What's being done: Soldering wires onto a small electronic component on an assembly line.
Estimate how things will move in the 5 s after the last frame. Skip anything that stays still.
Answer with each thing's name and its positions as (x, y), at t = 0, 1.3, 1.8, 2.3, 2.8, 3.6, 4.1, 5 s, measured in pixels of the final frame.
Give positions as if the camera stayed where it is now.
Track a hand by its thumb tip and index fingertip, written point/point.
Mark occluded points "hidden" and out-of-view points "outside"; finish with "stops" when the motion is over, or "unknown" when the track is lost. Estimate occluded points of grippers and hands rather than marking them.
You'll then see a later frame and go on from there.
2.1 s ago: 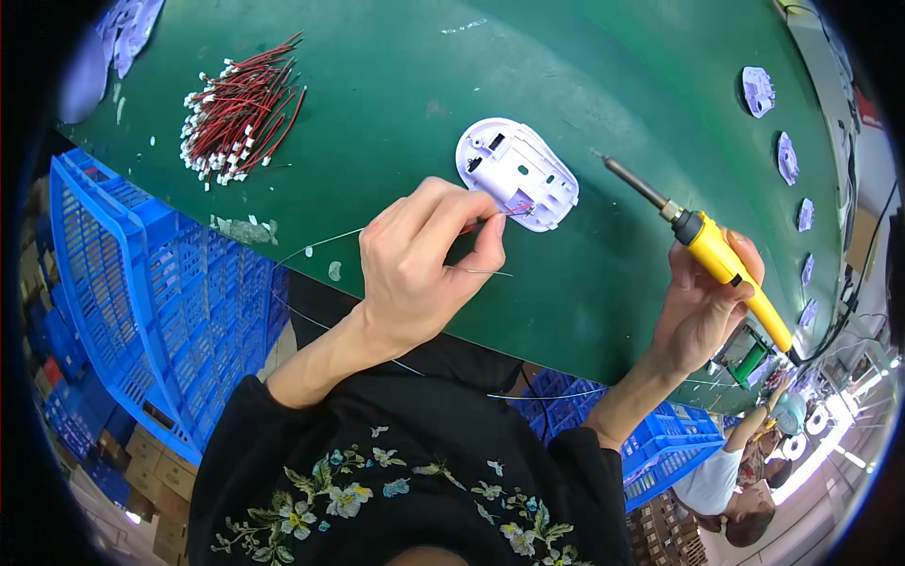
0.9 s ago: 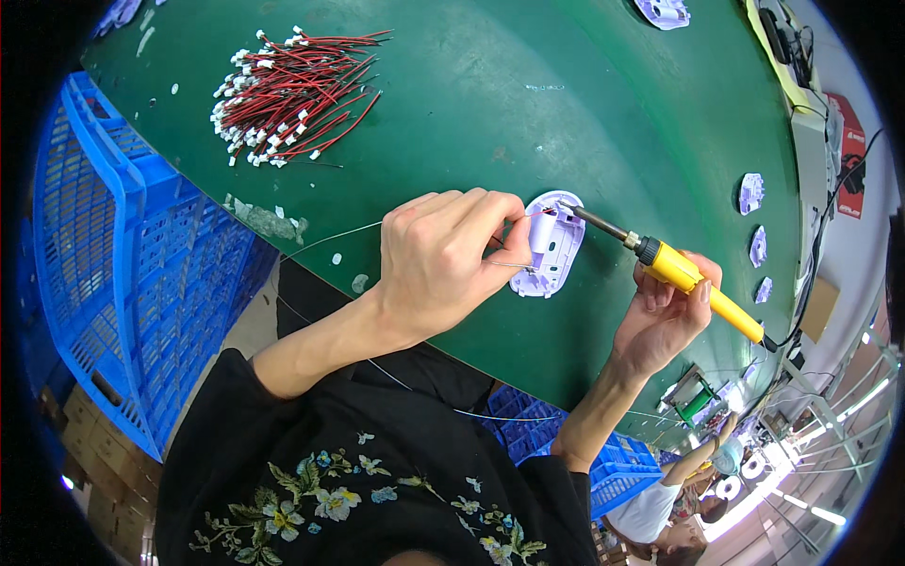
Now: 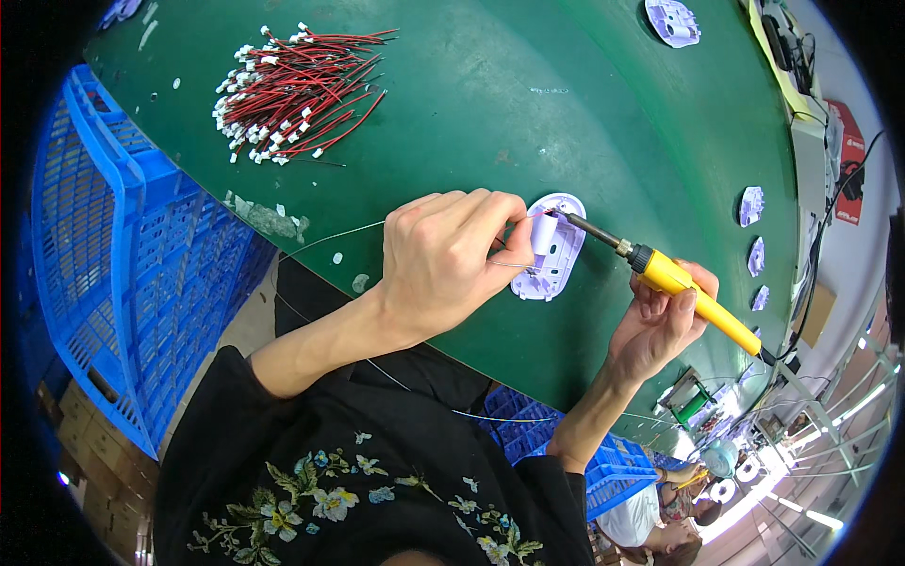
yellow soldering iron: (667, 276) (662, 277) (662, 277) (668, 283) (691, 293) (717, 303) (735, 316) (688, 276)
thin silver solder wire: (362, 228) (360, 227) (359, 226) (361, 228) (395, 374) (334, 355) (444, 194) (380, 193)
lavender mouse shell: (673, 20) (673, 20) (673, 20) (673, 20) (673, 20) (673, 20) (712, 92) (563, 176)
red and black wire with white plug: (506, 243) (498, 242) (494, 241) (495, 243) (491, 222) hidden hidden hidden
left hand: (513, 222)/(508, 221) (514, 221)/(507, 219) (513, 221)/(507, 219) (515, 224)/(508, 223) (484, 236)/(490, 205) (219, 84)/(202, 51) (679, 90)/(681, 66) (496, 228)/(508, 211)
right hand: (689, 294)/(683, 265) (686, 295)/(679, 266) (686, 293)/(678, 267) (697, 302)/(685, 272) (716, 315)/(702, 283) (725, 320)/(726, 297) (744, 325)/(743, 305) (697, 283)/(696, 262)

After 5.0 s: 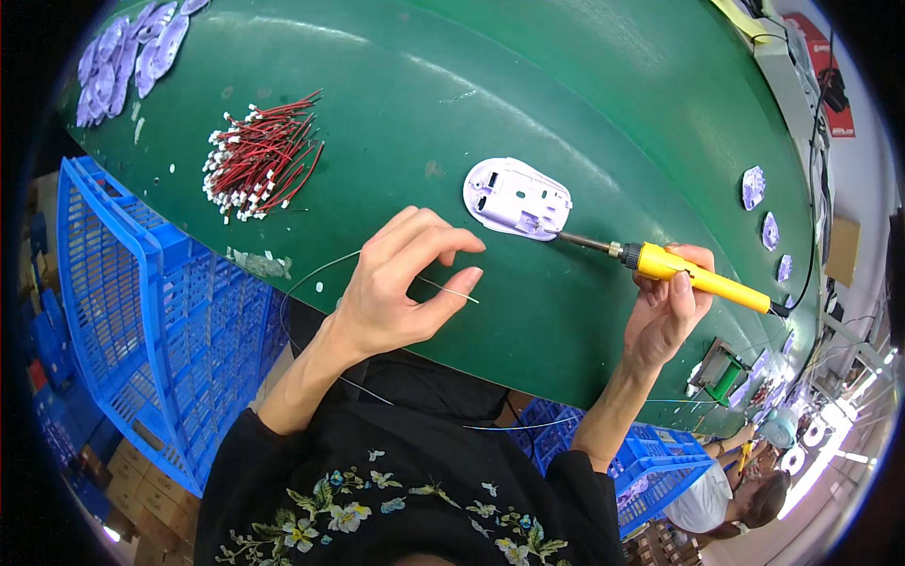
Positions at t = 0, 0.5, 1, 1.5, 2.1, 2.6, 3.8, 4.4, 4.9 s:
yellow soldering iron: (667, 265) (668, 260) (658, 256) (654, 257) (652, 259) (649, 258) (653, 258) stops
thin silver solder wire: (339, 259) (326, 382) (366, 377) (364, 371) (351, 268) (363, 254) (371, 250) stops
red and black wire with white plug: hidden (326, 183) (407, 213) (445, 231) (487, 250) (512, 242) (519, 228) (523, 229) (500, 243)
left hand: (459, 266)/(465, 248) (310, 192)/(300, 186) (392, 215)/(395, 207) (404, 223)/(414, 206) (481, 252)/(484, 234) (494, 245)/(495, 244) (501, 242)/(509, 231) (496, 244)/(508, 231) (506, 236)/(506, 229)

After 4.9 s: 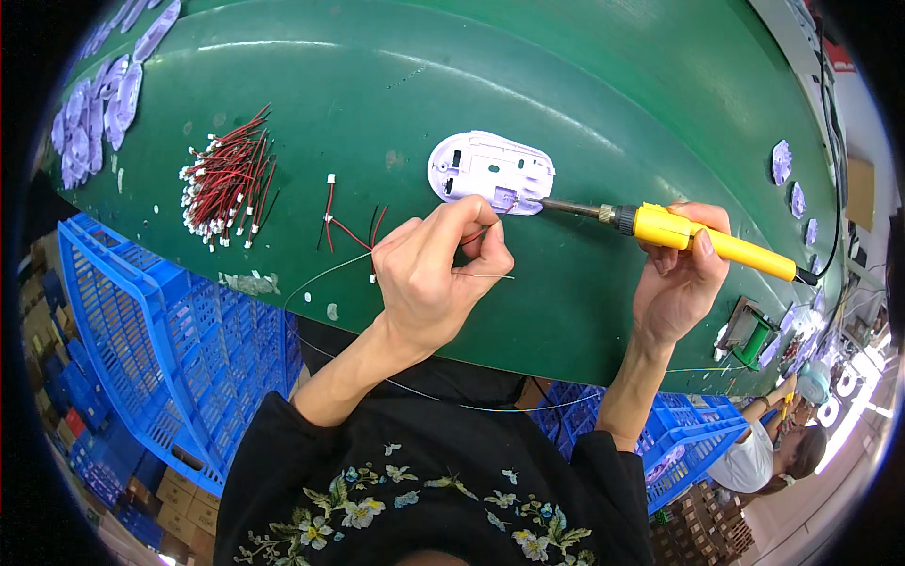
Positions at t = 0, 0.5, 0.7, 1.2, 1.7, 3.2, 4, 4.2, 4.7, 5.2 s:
yellow soldering iron: (663, 228) (665, 227) (659, 225) (659, 222) (654, 221) (665, 232) (647, 224) (649, 225) (653, 216) (609, 192)
thin silver solder wire: (348, 262) (350, 257) (350, 256) (351, 253) hidden (345, 273) (339, 270) (337, 270) (322, 273) (312, 256)
lavender mouse shell: (491, 173) (491, 173) (491, 173) (491, 173) (491, 173) (500, 226) (491, 221) (481, 221) (466, 225) (449, 226)
red and black wire with white plug: (481, 233) (480, 229) (481, 228) (482, 226) hidden (499, 265) (486, 267) (483, 266) (460, 234) (435, 200)
right hand: (699, 238)/(680, 208) (696, 238)/(679, 202) (689, 234)/(673, 199) (690, 235)/(676, 199) (685, 232)/(670, 197) (708, 243)/(681, 212) (682, 234)/(663, 201) (687, 235)/(665, 201) (690, 219)/(661, 193) (617, 202)/(624, 171)

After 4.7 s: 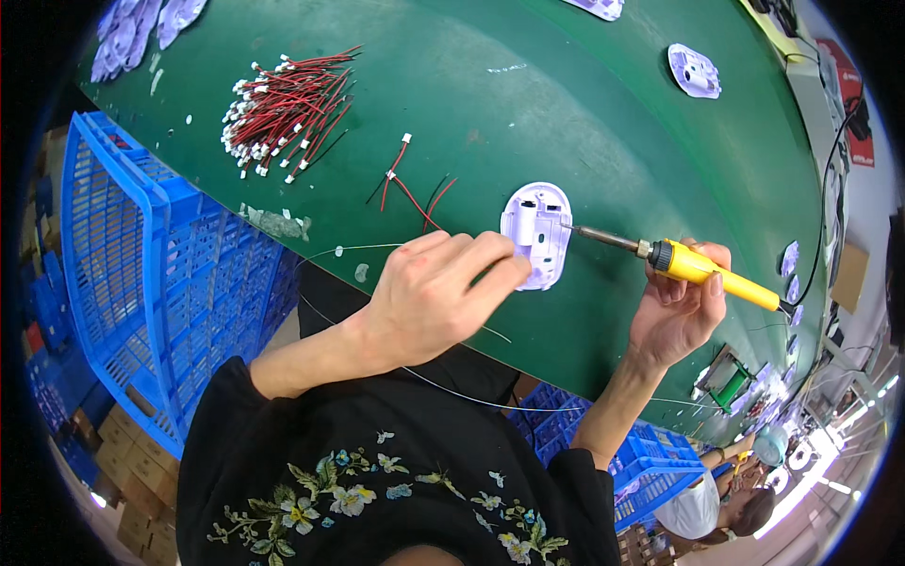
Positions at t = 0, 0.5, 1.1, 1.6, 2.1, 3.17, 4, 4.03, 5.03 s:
yellow soldering iron: (690, 265) (661, 237) (656, 237) (653, 235) (650, 235) (685, 250) (722, 273) (725, 278) (680, 257)
thin silver solder wire: (371, 246) (365, 226) (358, 218) (356, 215) hidden (313, 234) (301, 358) (309, 349) (358, 342)
lavender mouse shell: (537, 235) (524, 232) (524, 232) (524, 232) (524, 232) (520, 226) hidden hidden hidden
red and black wire with white plug: (526, 241) (513, 203) (513, 200) (511, 198) hidden (484, 201) hidden hidden hidden
left hand: (501, 280)/(506, 267) (494, 213)/(497, 204) (494, 207)/(491, 207) (489, 200)/(493, 205) unknown
right hand: (720, 274)/(699, 248) (670, 248)/(674, 222) (666, 245)/(670, 221) (662, 245)/(669, 219) (659, 246)/(665, 221) (694, 266)/(697, 234) (727, 279)/(731, 259) (728, 281)/(733, 262) (708, 264)/(694, 237)

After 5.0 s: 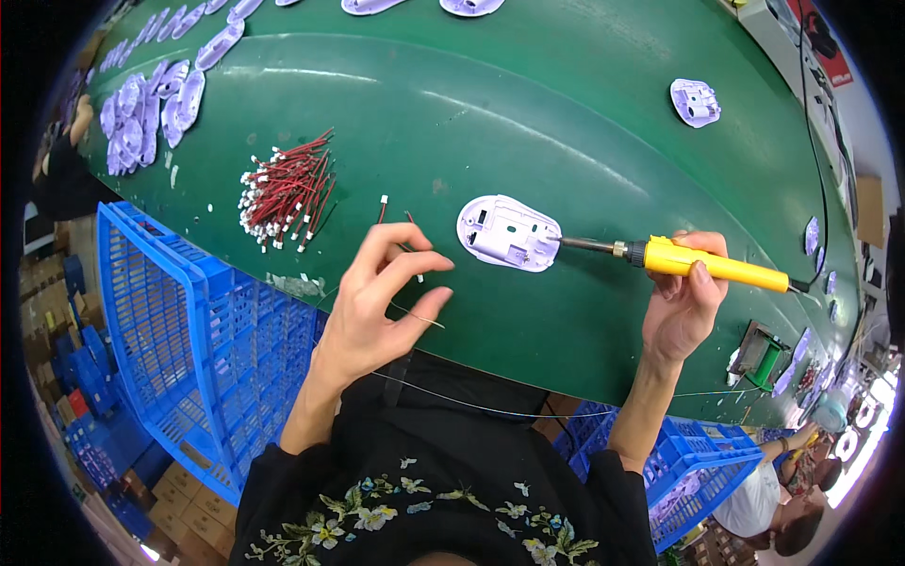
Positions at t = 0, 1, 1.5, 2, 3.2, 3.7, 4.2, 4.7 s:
yellow soldering iron: (674, 259) (648, 255) (646, 255) (647, 256) (647, 258) (650, 259) (671, 255) (667, 253)
thin silver solder wire: (396, 379) (354, 300) (358, 306) (378, 311) hidden (380, 300) (381, 299) (387, 304)
lavender mouse shell: (509, 233) (509, 233) (509, 233) (509, 233) (509, 233) (509, 233) (509, 233) (514, 255)
red and black wire with white plug: (403, 248) (481, 313) (492, 311) (507, 341) hidden (498, 278) (499, 276) (521, 320)
left hand: (439, 297)/(446, 264) (478, 308)/(480, 297) (479, 312)/(482, 300) (501, 353)/(507, 334) unknown
right hand: (701, 259)/(686, 236) (653, 260)/(658, 232) (650, 263)/(655, 233) (650, 263)/(656, 234) (655, 266)/(659, 234) (657, 267)/(663, 234) (702, 254)/(681, 234) (696, 251)/(674, 235)

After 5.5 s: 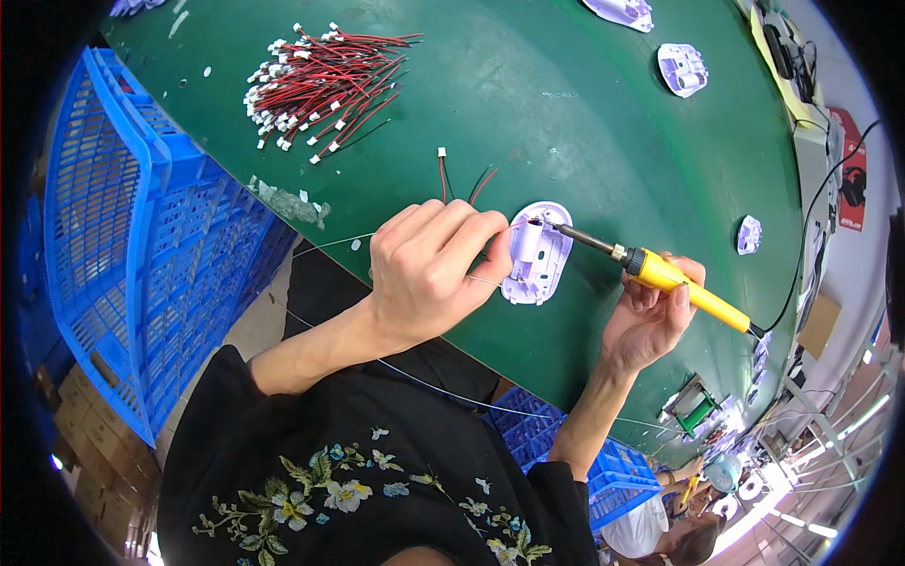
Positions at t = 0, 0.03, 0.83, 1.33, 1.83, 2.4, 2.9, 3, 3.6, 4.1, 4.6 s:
yellow soldering iron: (665, 275) (664, 274) (648, 276) (645, 277) (643, 275) (641, 276) (659, 284) (661, 286) (687, 310) (708, 331) (711, 315)
thin silver solder wire: (348, 239) (347, 239) hidden hidden (327, 239) (323, 240) (319, 241) (319, 241) (430, 404) (300, 396) (468, 28)
lavender mouse shell: (537, 253) (537, 253) (537, 253) (537, 253) (537, 253) (537, 253) (537, 253) (537, 253) (494, 246) hidden hidden
lavender mouse shell: (619, 10) (619, 10) (619, 10) (619, 10) (619, 10) (619, 10) (619, 10) (619, 10) (619, 10) (619, 10) (676, 57)
red and black wire with white plug: (506, 229) (505, 229) hidden hidden (485, 228) (482, 227) (478, 225) (477, 225) (437, 261) hidden hidden
right hand: (686, 286)/(674, 261) (683, 286)/(673, 260) (660, 289)/(667, 262) (658, 289)/(664, 260) (656, 288)/(662, 260) (654, 291)/(661, 261) (670, 301)/(676, 268) (673, 304)/(676, 271) (700, 330)/(702, 300) (721, 348)/(718, 319) (722, 323)/(719, 304)

